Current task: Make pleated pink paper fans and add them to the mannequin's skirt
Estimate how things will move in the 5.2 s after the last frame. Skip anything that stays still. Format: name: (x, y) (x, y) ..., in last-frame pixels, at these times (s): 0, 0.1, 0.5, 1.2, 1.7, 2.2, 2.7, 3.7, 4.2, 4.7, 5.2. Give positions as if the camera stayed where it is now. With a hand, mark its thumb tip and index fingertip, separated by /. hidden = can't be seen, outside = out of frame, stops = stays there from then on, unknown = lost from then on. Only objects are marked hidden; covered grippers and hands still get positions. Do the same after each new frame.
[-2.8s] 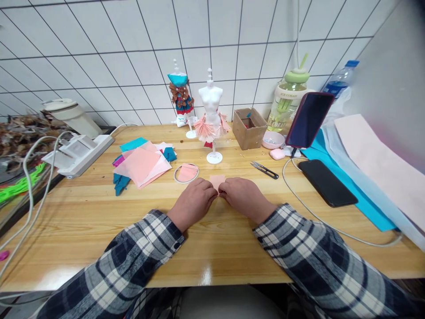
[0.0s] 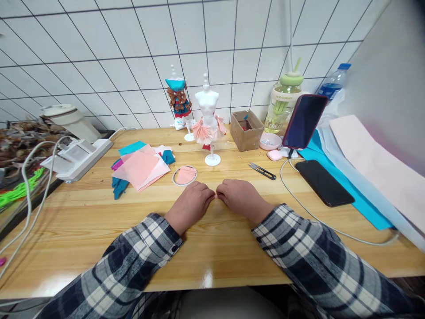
pink pleated paper fan: (216, 195) (215, 195) (215, 196) (214, 194) (210, 182) (207, 183) (210, 198) (209, 190) (207, 188) (201, 189) (202, 192)
left hand: (215, 196)/(214, 198) (215, 196)/(215, 198) (213, 195)/(211, 197) (213, 196)/(213, 195) (212, 186)/(214, 180) (208, 183)/(209, 182) (213, 191)/(213, 193) (211, 191)/(211, 193) (207, 190)/(209, 188) (205, 184)/(204, 184) (208, 184)/(207, 187)
right hand: (220, 194)/(222, 197) (220, 194)/(221, 196) (220, 193)/(222, 196) (217, 194)/(219, 196) (211, 184)/(210, 185) (209, 189)/(210, 191) (208, 193)/(209, 190) (210, 190)/(209, 190) (209, 189)/(207, 188) (243, 176)/(241, 175) (221, 185)/(222, 186)

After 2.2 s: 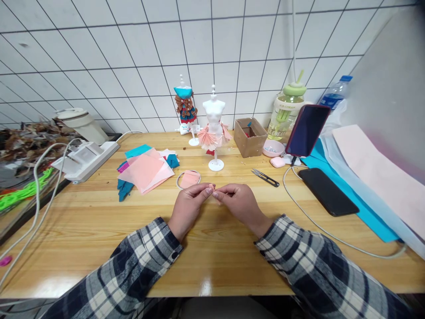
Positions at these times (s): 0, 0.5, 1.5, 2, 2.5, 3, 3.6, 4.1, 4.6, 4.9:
pink pleated paper fan: (212, 188) (214, 203) (214, 195) (212, 193) (205, 193) (206, 196) (214, 194) (213, 195) (207, 195) (207, 196)
left hand: (213, 188)/(214, 187) (217, 196)/(217, 198) (215, 196)/(215, 198) (211, 195)/(214, 193) (210, 188)/(208, 189) (213, 189)/(211, 192) (219, 192)/(216, 194) (216, 192)/(216, 195) (212, 188)/(212, 196) (212, 190)/(212, 195)
right hand: (214, 194)/(214, 196) (213, 198)/(213, 195) (214, 195)/(214, 195) (213, 194)/(212, 193) (246, 182)/(244, 181) (225, 190)/(225, 192) (215, 192)/(217, 197) (214, 193)/(219, 199) (219, 192)/(219, 192) (216, 198)/(216, 199)

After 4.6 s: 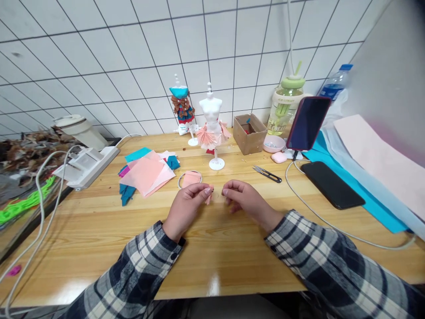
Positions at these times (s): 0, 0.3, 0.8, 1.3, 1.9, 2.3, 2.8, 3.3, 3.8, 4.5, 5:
pink pleated paper fan: (209, 195) (209, 196) (221, 211) (214, 201) (217, 200) (217, 212) (207, 209) (207, 213) (208, 213) (214, 199) (217, 212)
left hand: (214, 188)/(214, 196) (214, 189)/(214, 195) (218, 210)/(221, 213) (212, 200)/(213, 201) (216, 205)/(218, 206) (213, 215)/(214, 219) (215, 201)/(212, 207) (217, 205)/(214, 210) (212, 203)/(217, 208) (211, 191)/(215, 197) (216, 202)/(216, 201)
right hand: (221, 191)/(221, 191) (218, 198)/(218, 198) (225, 202)/(225, 205) (222, 204)/(222, 206) (221, 200)/(218, 203) (222, 212)/(224, 216) (217, 209)/(215, 194) (213, 207)/(215, 202) (215, 205)/(217, 206) (217, 200)/(221, 201) (218, 201)/(218, 204)

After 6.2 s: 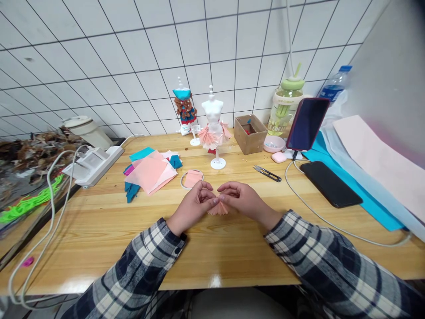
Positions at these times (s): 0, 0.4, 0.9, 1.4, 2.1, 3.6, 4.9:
pink pleated paper fan: (218, 207) (222, 202) (223, 197) (222, 195) (227, 198) stops
thin white tape roll: (192, 179) (192, 179) (192, 179) (192, 179) (188, 175) (211, 181) (201, 183)
small flat pink paper square: (193, 179) (193, 179) (193, 179) (193, 179) (193, 179) (211, 184) (211, 184)
left hand: (221, 199)/(214, 192) (224, 202)/(211, 194) (225, 202)/(214, 191) (214, 187)/(215, 190) (188, 179)/(188, 182) (215, 200)/(223, 188) (202, 192)/(206, 186)
right hand: (219, 199)/(218, 193) (221, 195)/(219, 188) (224, 189)/(225, 182) (225, 186)/(227, 178) (225, 203)/(220, 196) (221, 193)/(222, 184) (225, 187)/(231, 189)

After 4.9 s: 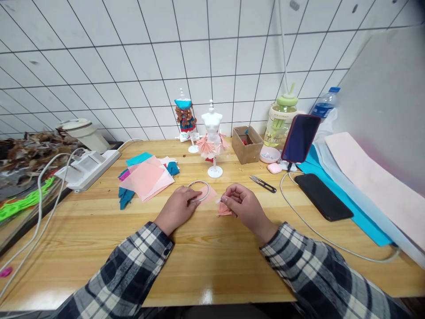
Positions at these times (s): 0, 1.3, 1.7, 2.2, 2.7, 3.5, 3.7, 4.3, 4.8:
left hand: (199, 201)/(202, 194) (214, 210)/(218, 209) (212, 207)/(212, 209) (209, 206)/(211, 209) (209, 207)/(212, 209) (214, 211)/(218, 214) (211, 212)/(216, 215) (207, 208)/(212, 210) (207, 208)/(212, 209)
right hand: (221, 198)/(227, 199) (219, 207)/(218, 208) (216, 206)/(214, 208) (215, 210)/(210, 208) (215, 209)/(211, 206) (220, 203)/(219, 204) (226, 188)/(226, 192) (254, 137)/(252, 137) (221, 192)/(218, 190)

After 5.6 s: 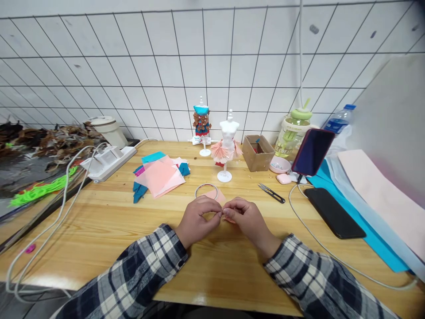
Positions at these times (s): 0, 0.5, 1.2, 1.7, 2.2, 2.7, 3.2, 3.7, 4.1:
pink pleated paper fan: (231, 216) (231, 216) (232, 213) (225, 206) (227, 213) (224, 213) (225, 216) stops
left hand: (222, 214)/(225, 217) (218, 203)/(220, 201) (219, 202)/(219, 205) (224, 201)/(227, 206) (228, 210)/(228, 210) (226, 206)/(228, 208) (226, 208)/(227, 209) (223, 208)/(225, 213) (225, 209)/(226, 215)
right hand: (222, 210)/(222, 213) (236, 204)/(242, 175) (237, 203)/(259, 172) (237, 200)/(258, 180) (229, 205)/(251, 177) (229, 208)/(227, 207) (229, 206)/(227, 206) (230, 208)/(226, 202) (230, 209)/(227, 208)

